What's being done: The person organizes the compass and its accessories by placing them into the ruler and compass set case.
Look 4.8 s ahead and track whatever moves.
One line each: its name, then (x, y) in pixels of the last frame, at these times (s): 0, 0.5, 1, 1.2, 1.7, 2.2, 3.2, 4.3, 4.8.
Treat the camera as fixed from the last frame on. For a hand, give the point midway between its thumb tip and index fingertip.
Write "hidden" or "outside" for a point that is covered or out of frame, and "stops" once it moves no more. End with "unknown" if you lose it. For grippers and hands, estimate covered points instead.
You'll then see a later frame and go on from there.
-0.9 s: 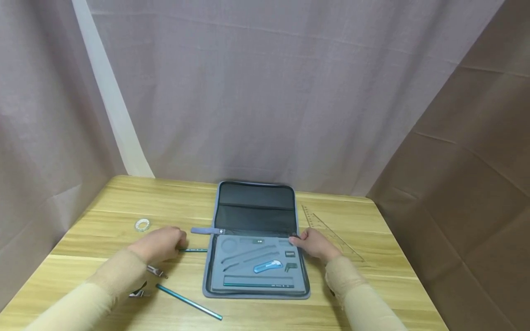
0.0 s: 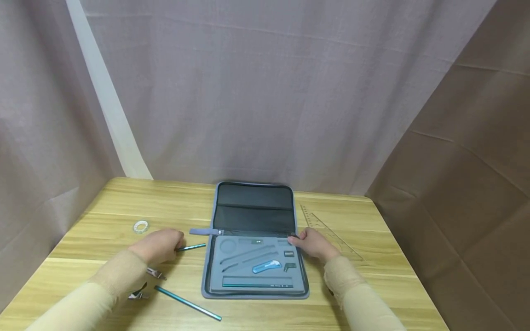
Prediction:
teal pencil: (179, 249) (181, 245) (192, 242) (205, 246) (227, 267) (242, 281) (251, 283) (262, 284) (266, 284)
left hand: (182, 251) (188, 245) (200, 241) (212, 242) (233, 263) (248, 279) (258, 281) (266, 281) (268, 285)

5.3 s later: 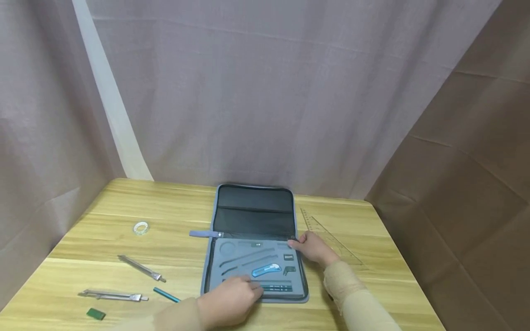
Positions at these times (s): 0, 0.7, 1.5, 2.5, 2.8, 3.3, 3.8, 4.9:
teal pencil: (171, 297) (171, 297) (188, 305) (187, 307) (188, 309) (190, 306) (204, 293) (247, 285)
left hand: (266, 297) (249, 294) (196, 302) (190, 303) (190, 305) (191, 302) (209, 292) (250, 279)

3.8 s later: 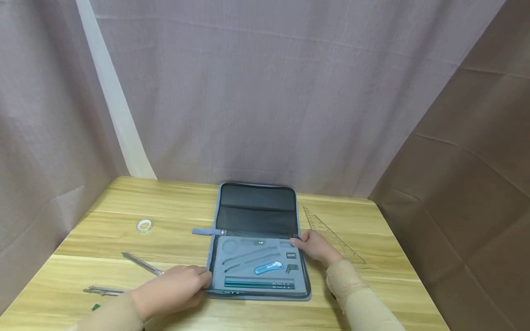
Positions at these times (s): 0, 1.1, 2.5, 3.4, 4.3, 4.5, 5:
teal pencil: (206, 291) (250, 283) (261, 281) stops
left hand: (211, 290) (253, 277) (265, 281) (265, 284) (237, 283) (235, 296) outside

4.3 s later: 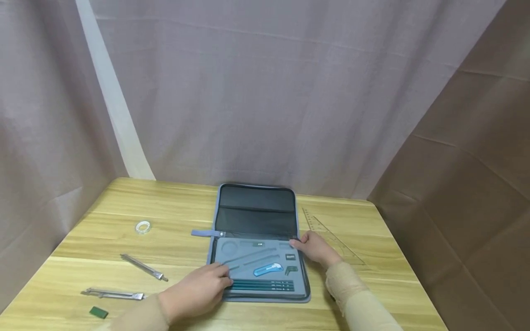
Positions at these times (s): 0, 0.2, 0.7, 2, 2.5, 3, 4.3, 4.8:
green and white pencil lead case: hidden hidden hidden (222, 323) (229, 291) (234, 269) (278, 246) (284, 244)
left hand: (237, 284) (234, 298) outside (229, 323) (233, 291) (239, 269) (284, 244) (291, 244)

